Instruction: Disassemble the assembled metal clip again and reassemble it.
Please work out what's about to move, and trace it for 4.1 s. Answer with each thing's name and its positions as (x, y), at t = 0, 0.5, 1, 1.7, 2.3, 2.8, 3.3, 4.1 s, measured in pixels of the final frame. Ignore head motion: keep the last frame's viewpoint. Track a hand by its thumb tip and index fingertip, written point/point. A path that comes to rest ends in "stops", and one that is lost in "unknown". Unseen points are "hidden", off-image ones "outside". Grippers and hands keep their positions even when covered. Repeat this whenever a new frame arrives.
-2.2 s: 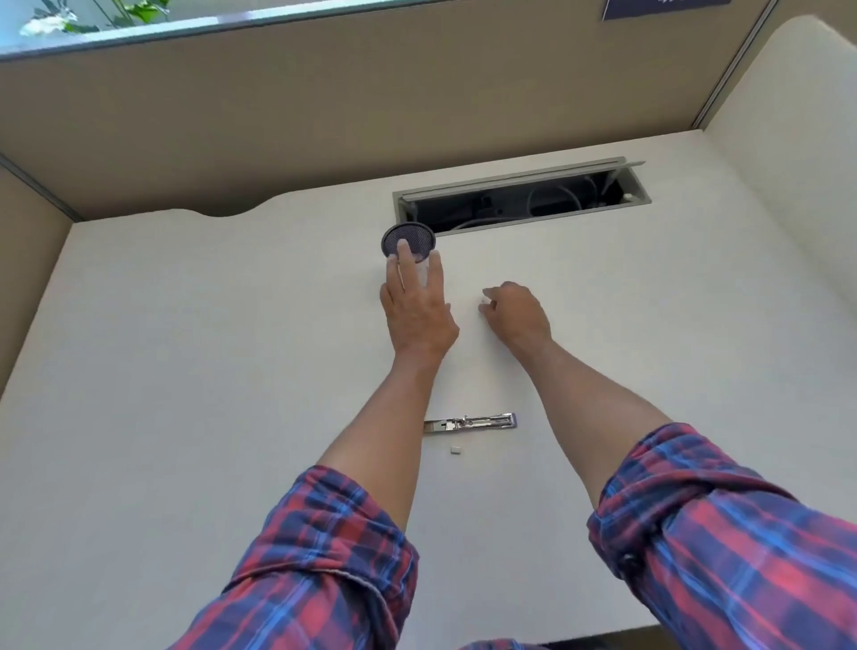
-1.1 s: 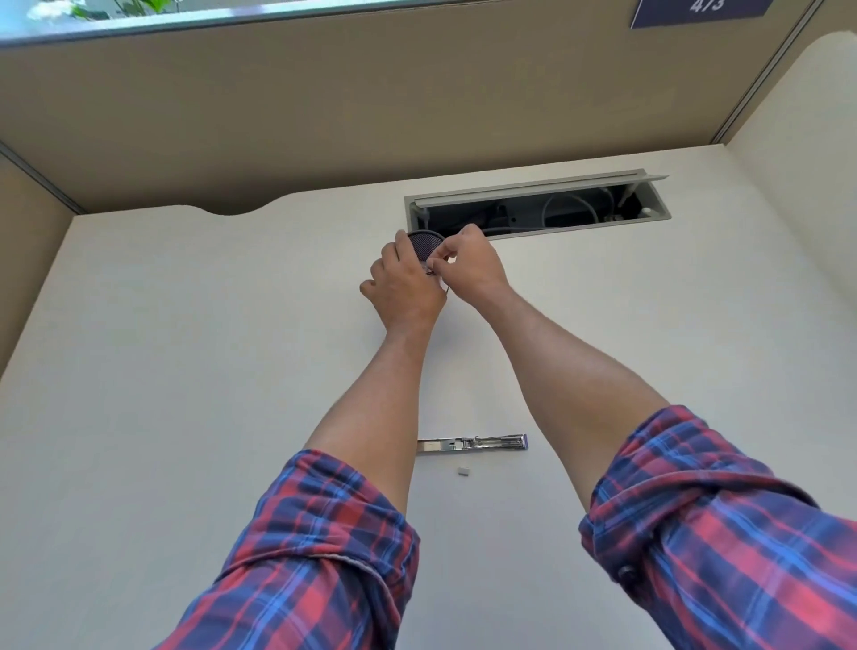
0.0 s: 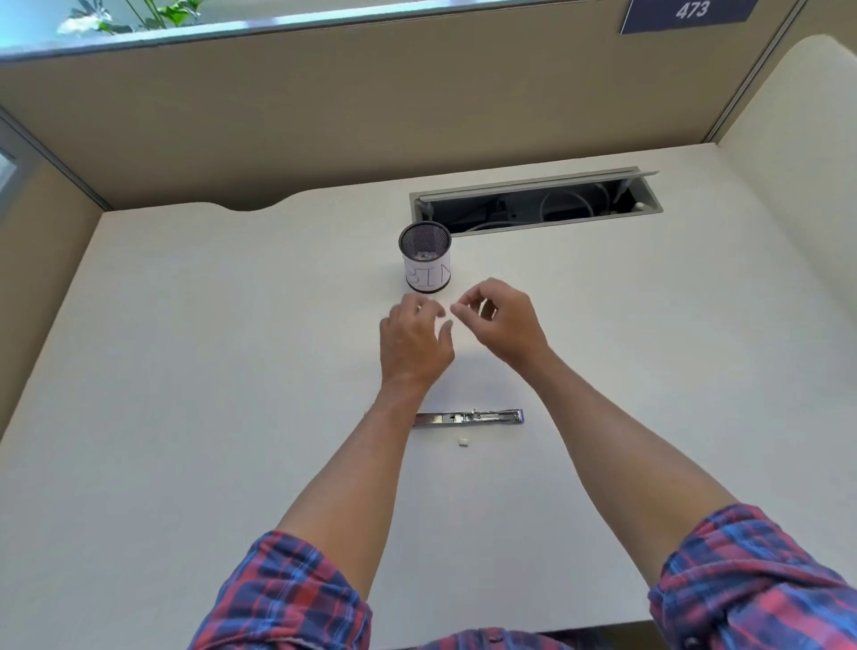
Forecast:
small blue and metal stapler: (465, 418) (465, 418) (469, 418) (469, 421) (469, 423) (471, 421) (471, 420) (477, 405)
left hand: (445, 327)/(437, 320) (446, 420)/(444, 399) (450, 425)/(452, 414) (446, 428)/(456, 416) (448, 432)/(452, 418) (462, 430)/(463, 412) (462, 426)/(462, 416) (465, 419)/(475, 407)
right hand: (459, 309)/(467, 311) (470, 457)/(482, 458) (463, 442)/(467, 440) (472, 454)/(475, 449) (491, 457)/(496, 456) (486, 433)/(489, 420) (486, 423)/(483, 420) (489, 409)/(490, 405)

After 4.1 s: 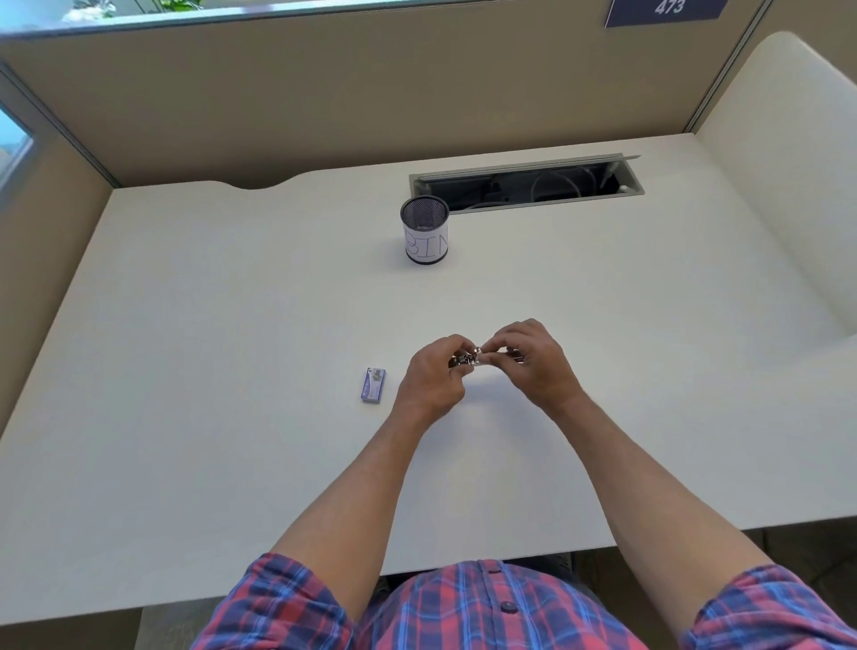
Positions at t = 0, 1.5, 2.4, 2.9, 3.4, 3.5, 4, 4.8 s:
right hand: (484, 359)/(485, 354) (487, 352)/(496, 362) (486, 348)/(490, 355) (489, 353)/(492, 360) (493, 363)/(497, 367) (494, 363)/(500, 365) (505, 359)/(506, 358) (514, 355)/(512, 351)

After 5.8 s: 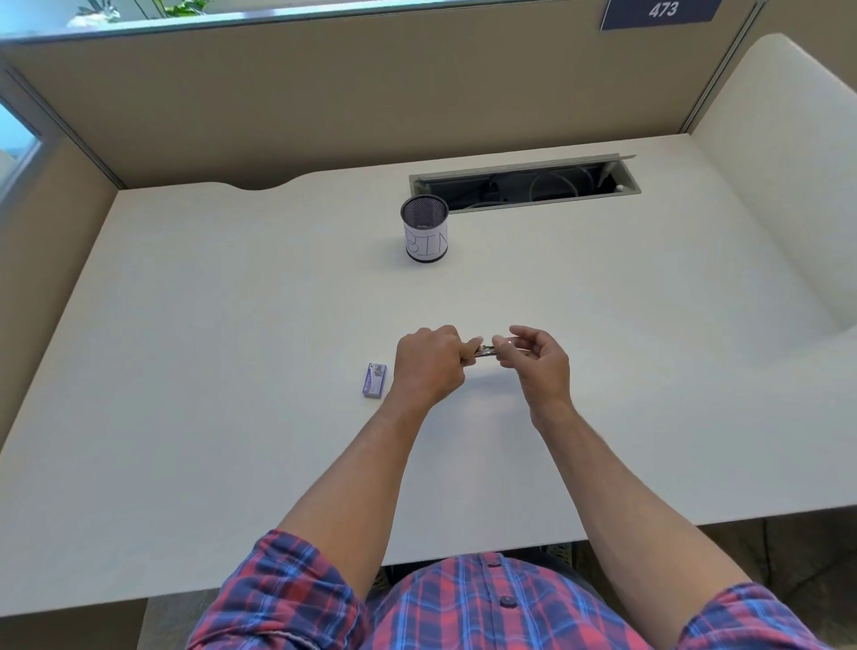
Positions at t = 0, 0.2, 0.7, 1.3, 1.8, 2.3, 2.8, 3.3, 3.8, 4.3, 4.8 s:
small blue and metal stapler: (485, 351) (489, 349) (486, 349) (483, 353) (477, 354) (464, 355) (472, 371) (479, 387) (487, 352) stops
left hand: (469, 341)/(466, 346) (470, 342)/(470, 344) (474, 345)/(473, 342) (463, 358)/(462, 347) (470, 344)/(470, 341) (477, 358)/(470, 348) (476, 368)/(485, 368) (484, 385)/(476, 385) (431, 356)/(404, 344) (391, 377)/(380, 360) (396, 369)/(383, 357)
right hand: (497, 338)/(511, 333) (482, 351)/(506, 333) (488, 354)/(508, 335) (503, 356)/(516, 342) (476, 355)/(492, 352) (473, 368)/(471, 365) (467, 353)/(463, 350) (461, 359)/(468, 372) (472, 356)/(491, 375) (479, 353)/(495, 364) (476, 353)/(497, 358)

